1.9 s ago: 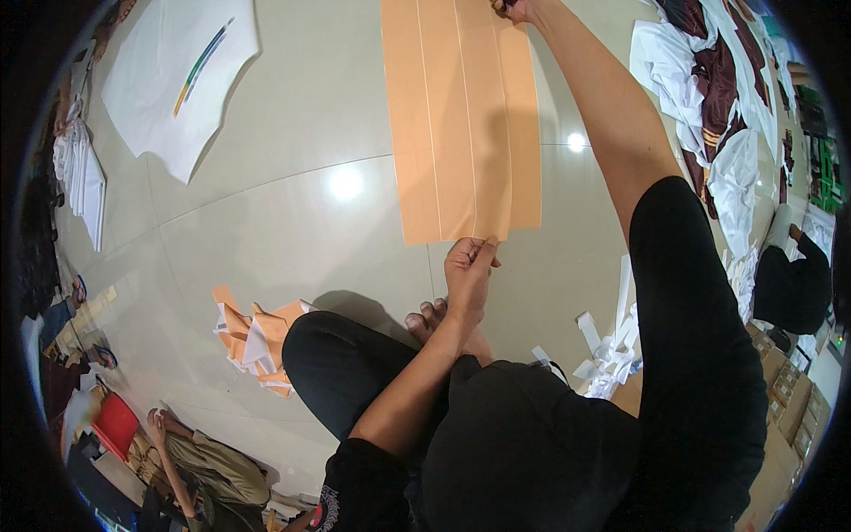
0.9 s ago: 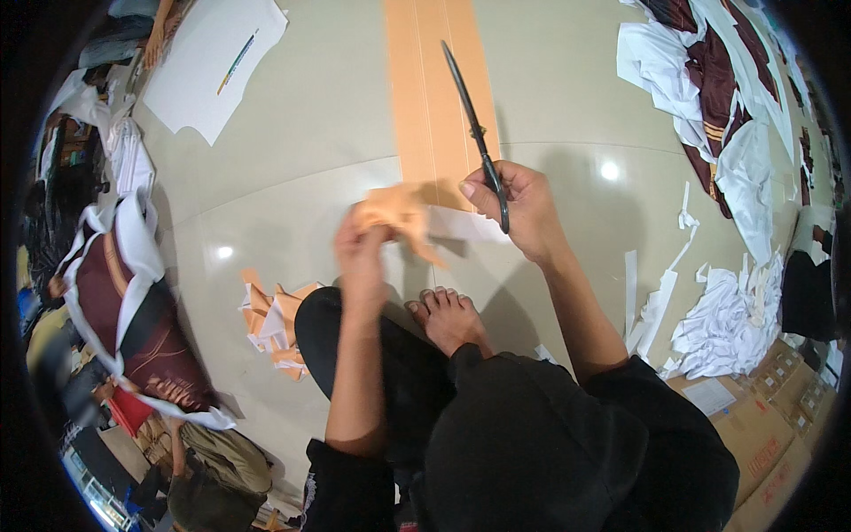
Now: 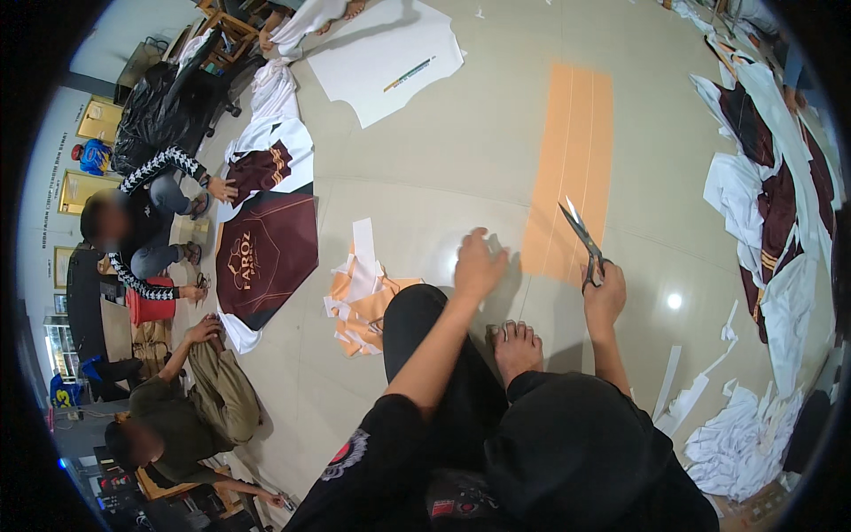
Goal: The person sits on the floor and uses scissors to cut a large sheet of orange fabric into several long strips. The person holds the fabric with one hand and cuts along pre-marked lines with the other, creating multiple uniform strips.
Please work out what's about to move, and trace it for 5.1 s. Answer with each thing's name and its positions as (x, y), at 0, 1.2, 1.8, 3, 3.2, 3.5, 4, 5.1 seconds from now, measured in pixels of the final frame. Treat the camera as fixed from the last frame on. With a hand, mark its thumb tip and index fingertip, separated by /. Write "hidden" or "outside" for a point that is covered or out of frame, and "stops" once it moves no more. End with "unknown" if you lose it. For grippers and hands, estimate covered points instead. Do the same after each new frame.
black-handled scissors: (586, 241) (593, 342) (571, 351) (564, 320) (564, 318) (563, 319) (562, 320) (569, 307)
orange fabric sheet with marked lines: (570, 168) (580, 181) (573, 185) stops
left hand: (501, 251)/(482, 231) (527, 270)/(525, 275) (560, 279)/(556, 288) (564, 285)/(560, 297) stops
right hand: (587, 266)/(600, 265) (577, 361)/(574, 382) (563, 366)/(549, 385) (554, 334)/(544, 353) (554, 333)/(544, 352) (553, 333)/(544, 353) (553, 334)/(544, 355) (557, 321)/(554, 342)

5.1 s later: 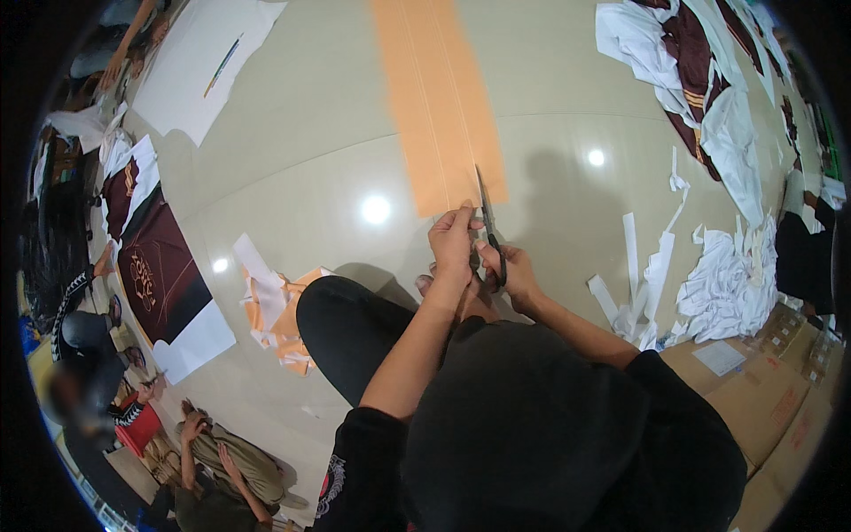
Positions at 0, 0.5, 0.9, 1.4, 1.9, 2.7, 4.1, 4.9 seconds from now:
black-handled scissors: (488, 222) (491, 217) (490, 218) (490, 219) (487, 202) (486, 199) (484, 182) (478, 160)
right hand: (482, 244)/(489, 265) (483, 235)/(492, 257) (482, 237)/(492, 257) (480, 238)/(491, 259) (479, 217)/(486, 238) (479, 214)/(480, 233) (473, 193)/(481, 215) (470, 172)/(483, 199)

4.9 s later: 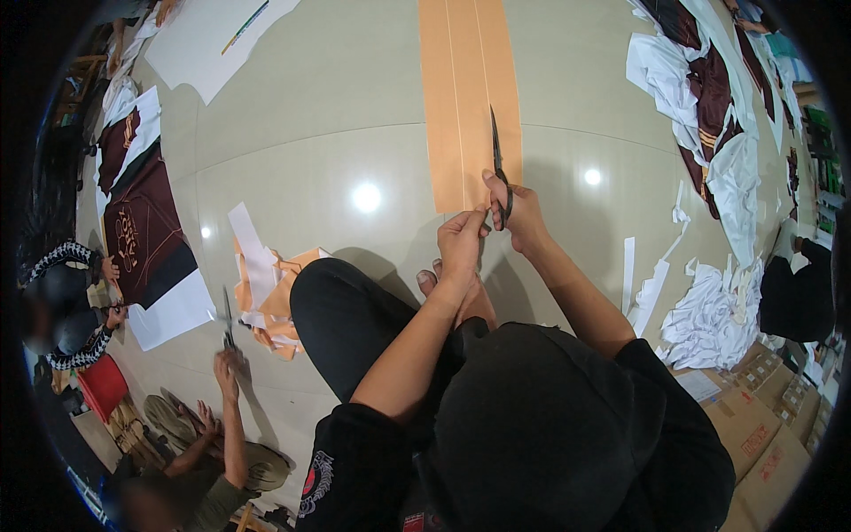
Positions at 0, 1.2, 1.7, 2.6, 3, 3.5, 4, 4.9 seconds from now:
black-handled scissors: (497, 164) (497, 144) (498, 136) (496, 130) (496, 120) (495, 114) (495, 103) (493, 91)
right hand: (488, 174)/(496, 203) (485, 154)/(493, 182) (487, 146)/(493, 171) (484, 140)/(492, 163) (484, 128)/(492, 153) (483, 124)/(491, 147) (484, 112)/(491, 136) (479, 99)/(486, 122)

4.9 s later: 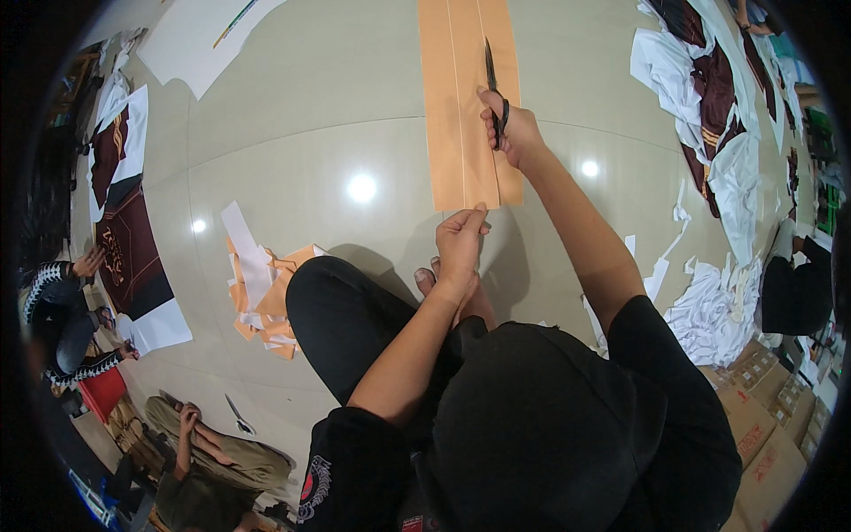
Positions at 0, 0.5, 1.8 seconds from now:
black-handled scissors: (493, 85) (492, 82) (490, 57)
right hand: (480, 93)/(486, 117) (476, 88)/(485, 109) (477, 61)/(486, 83)

